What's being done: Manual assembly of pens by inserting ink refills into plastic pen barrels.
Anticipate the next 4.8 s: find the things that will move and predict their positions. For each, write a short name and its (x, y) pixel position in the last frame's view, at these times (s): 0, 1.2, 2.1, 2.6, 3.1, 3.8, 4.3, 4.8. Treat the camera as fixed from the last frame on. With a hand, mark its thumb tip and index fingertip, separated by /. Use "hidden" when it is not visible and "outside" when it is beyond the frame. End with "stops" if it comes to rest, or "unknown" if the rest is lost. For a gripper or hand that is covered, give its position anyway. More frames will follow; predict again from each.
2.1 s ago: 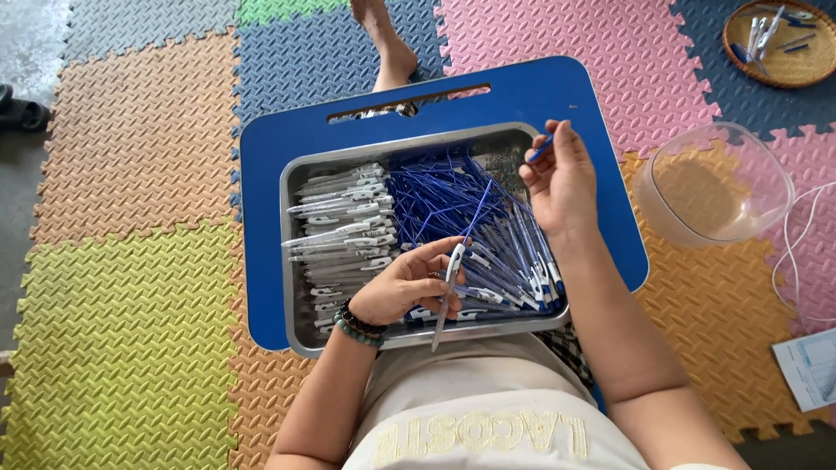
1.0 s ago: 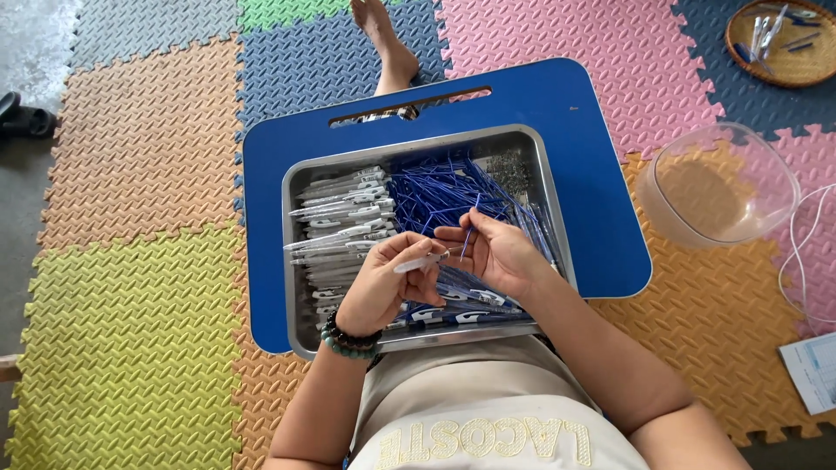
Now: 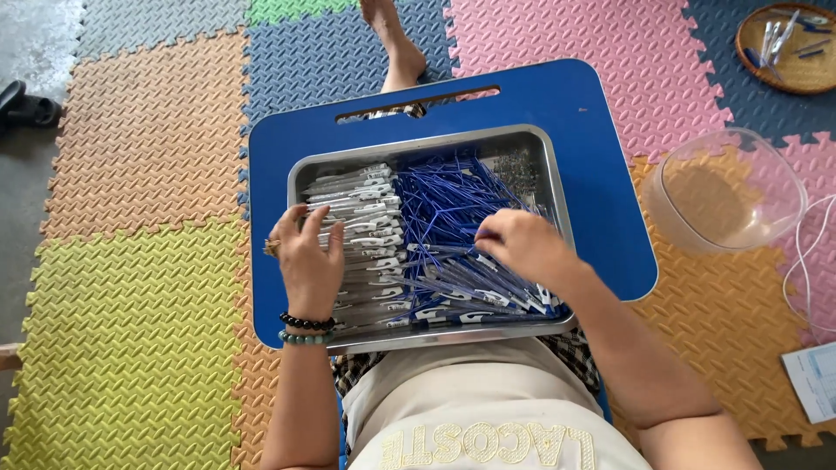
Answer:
clear pen barrel with white clip: hidden (444, 227) (433, 245) (435, 248) (435, 249) (440, 251) (447, 269) (430, 278)
blue ink refill: hidden (470, 208) (483, 202) (478, 217) (477, 229) (504, 202) (530, 180) hidden
left hand: (337, 220)/(326, 207) (394, 219)/(392, 189) (438, 244)/(434, 208) (438, 247)/(436, 211) (440, 249)/(435, 213) (440, 253)/(440, 218) (448, 267)/(457, 234) (434, 261)/(435, 234)
right hand: (481, 242)/(482, 237) (457, 237)/(450, 226) (454, 219)/(465, 211) (441, 234)/(452, 227) (439, 237)/(449, 232) (461, 199)/(461, 196) (485, 173)/(476, 177) (455, 199)/(461, 183)

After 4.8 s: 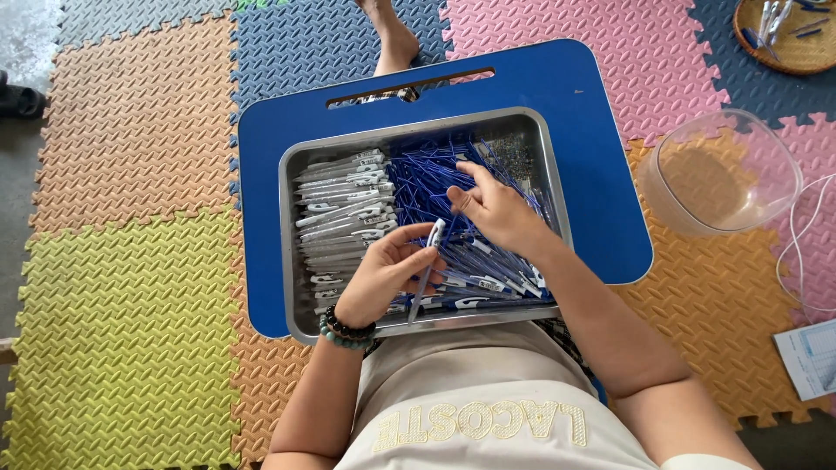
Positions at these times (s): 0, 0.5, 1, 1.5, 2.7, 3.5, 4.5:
clear pen barrel with white clip: (426, 268) (403, 261) (394, 267) (409, 273) hidden hidden hidden
clear pen barrel with white clip: hidden hidden hidden hidden (411, 295) (434, 238) (438, 239)
blue ink refill: hidden hidden (445, 214) (468, 208) (507, 161) (480, 204) (489, 221)
left hand: (429, 251)/(431, 223) (413, 232)/(422, 230) (402, 239)/(413, 239) (392, 257)/(405, 240) (397, 298)/(401, 290) (438, 253)/(435, 208) (441, 254)/(435, 210)
right hand: (450, 187)/(456, 171) (440, 220)/(427, 224) (458, 199)/(438, 202) (485, 172)/(465, 184) (484, 171)/(481, 161) (442, 223)/(454, 213) (445, 220)/(445, 216)

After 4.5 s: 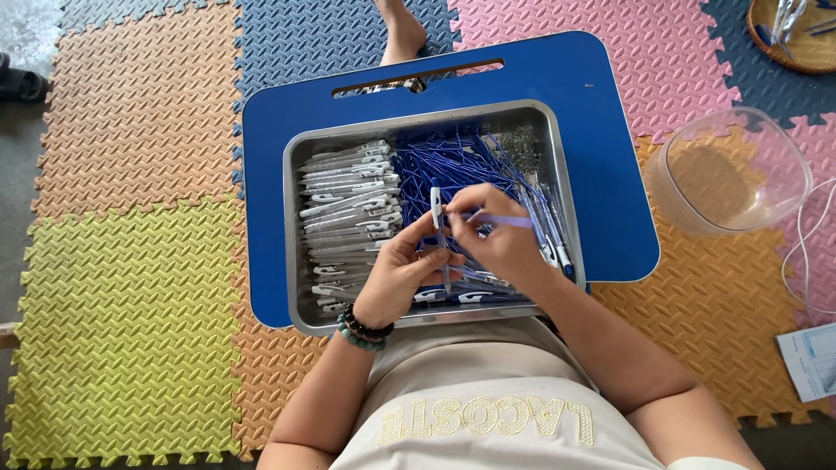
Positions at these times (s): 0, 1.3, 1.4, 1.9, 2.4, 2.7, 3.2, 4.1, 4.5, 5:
clear pen barrel with white clip: (441, 238) (427, 263) (425, 261) (407, 265) (398, 278) (358, 256) hidden hidden hidden hidden
clear pen barrel with white clip: hidden hidden hidden hidden hidden hidden hidden (435, 268) (442, 247) (439, 238)
blue ink refill: hidden hidden hidden (448, 220) (466, 200) (533, 136) (543, 130) (561, 124) (541, 151) (486, 211)
left hand: (445, 252)/(439, 208) (423, 264)/(428, 226) (418, 258)/(430, 235) (404, 246)/(419, 247) (398, 260)/(407, 248) (351, 273)/(360, 247) (394, 293)/(397, 286) (397, 256)/(401, 242) (415, 221)/(415, 189) (440, 237)/(432, 195)
right hand: (449, 218)/(450, 214) (463, 187)/(461, 157) (461, 188)/(444, 188) (463, 198)/(445, 206) (471, 189)/(455, 198) (511, 141)/(508, 147) (528, 129)/(521, 127) (544, 121)/(536, 125) (505, 149)/(511, 148) (447, 225)/(459, 218)

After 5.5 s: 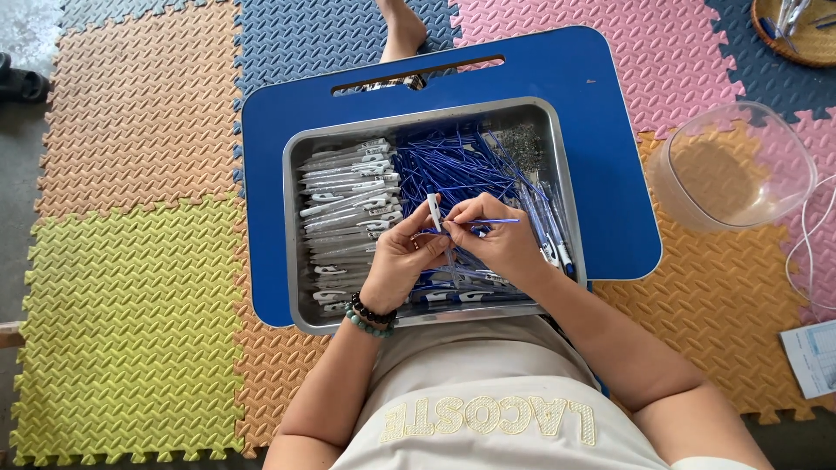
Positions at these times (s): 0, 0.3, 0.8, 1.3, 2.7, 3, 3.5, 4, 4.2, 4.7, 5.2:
clear pen barrel with white clip: (441, 238) (443, 236) (455, 258) (450, 272) (416, 264) (417, 258) (366, 275) hidden hidden hidden hidden
clear pen barrel with white clip: hidden hidden hidden hidden hidden hidden hidden hidden hidden (418, 256) (418, 209)
blue ink refill: (483, 222) (475, 250) (505, 191) (561, 167) hidden hidden hidden hidden hidden hidden hidden
blue ink refill: hidden hidden hidden hidden (468, 205) (464, 212) (543, 136) (547, 140) (545, 140) (545, 142) (522, 156)
blue pen plunger: hidden hidden (459, 203) (510, 171) hidden hidden hidden hidden hidden hidden hidden
left hand: (443, 240)/(431, 198) (443, 237)/(431, 199) (455, 255)/(453, 216) (453, 274)/(458, 233) (425, 240)/(438, 236) (421, 235)/(433, 238) (353, 267)/(352, 269) (392, 247)/(395, 240) (411, 239)/(417, 220) (398, 269)/(402, 251) (437, 243)/(436, 212)
right hand: (446, 229)/(460, 225) (446, 233)/(447, 234) (464, 193)/(462, 202) (532, 148)/(515, 154) (472, 197)/(471, 199) (467, 205)/(465, 209) (531, 139)/(533, 139) (537, 141)/(539, 142) (537, 142)/(536, 143) (537, 143)/(536, 147) (506, 163)/(510, 162)

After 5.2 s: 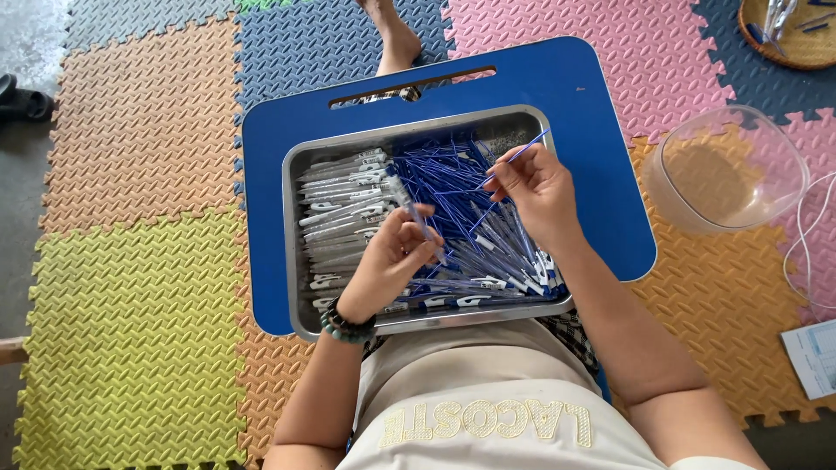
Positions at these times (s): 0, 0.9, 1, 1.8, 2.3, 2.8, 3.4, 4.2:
clear pen barrel with white clip: (413, 213) (436, 236) (436, 236) (434, 234) (449, 258) (434, 271) (417, 251) (330, 181)
blue ink refill: (513, 158) (479, 211) (477, 212) (470, 248) (502, 187) (512, 167) hidden hidden
left hand: (432, 246)/(431, 216) (445, 246)/(433, 207) (445, 247)/(433, 208) (443, 248)/(431, 211) (450, 269)/(452, 229) (436, 290)/(437, 236) (413, 238)/(431, 224) (340, 209)/(327, 174)
right hand: (498, 165)/(503, 164) (441, 221)/(454, 214) (440, 221)/(454, 215) (442, 232)/(442, 234) (456, 195)/(454, 200) (473, 178)/(475, 170) (448, 205)/(426, 216) (509, 147)/(499, 153)

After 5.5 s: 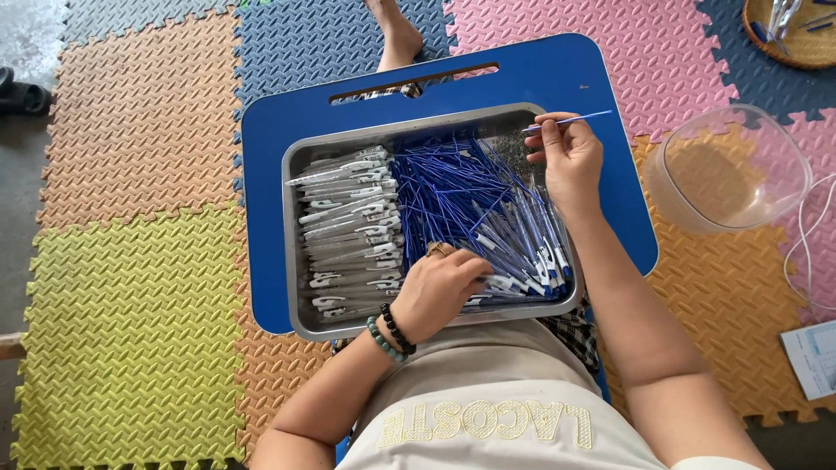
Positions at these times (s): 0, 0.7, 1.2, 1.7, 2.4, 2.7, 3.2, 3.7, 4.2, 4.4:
clear pen barrel with white clip: hidden (439, 230) (440, 230) (441, 229) (450, 255) (444, 263) (427, 252) (415, 249) (414, 251) (410, 255)
blue ink refill: (567, 120) (488, 201) (484, 213) (481, 228) (522, 169) (532, 156) hidden hidden hidden hidden
blue ink refill: hidden hidden hidden hidden hidden hidden hidden (456, 207) (461, 201) (483, 180)
blue pen plunger: hidden hidden hidden hidden (472, 190) (494, 193) hidden hidden hidden hidden
left hand: (486, 278)/(487, 265) (437, 224)/(435, 193) (441, 226)/(433, 192) (441, 226)/(431, 194) (451, 253)/(455, 220) (448, 256)/(454, 220) (434, 230)/(442, 212) (422, 222)/(431, 223) (423, 225)/(430, 224) (413, 221)/(416, 200)
right hand: (552, 119)/(539, 120) (447, 211)/(457, 204) (442, 218)/(451, 211) (442, 218)/(446, 215) (486, 167)/(476, 169) (500, 162)/(492, 170) (472, 177)/(455, 193) (472, 181)/(465, 186) (479, 177)/(467, 187) (498, 163)/(489, 170)

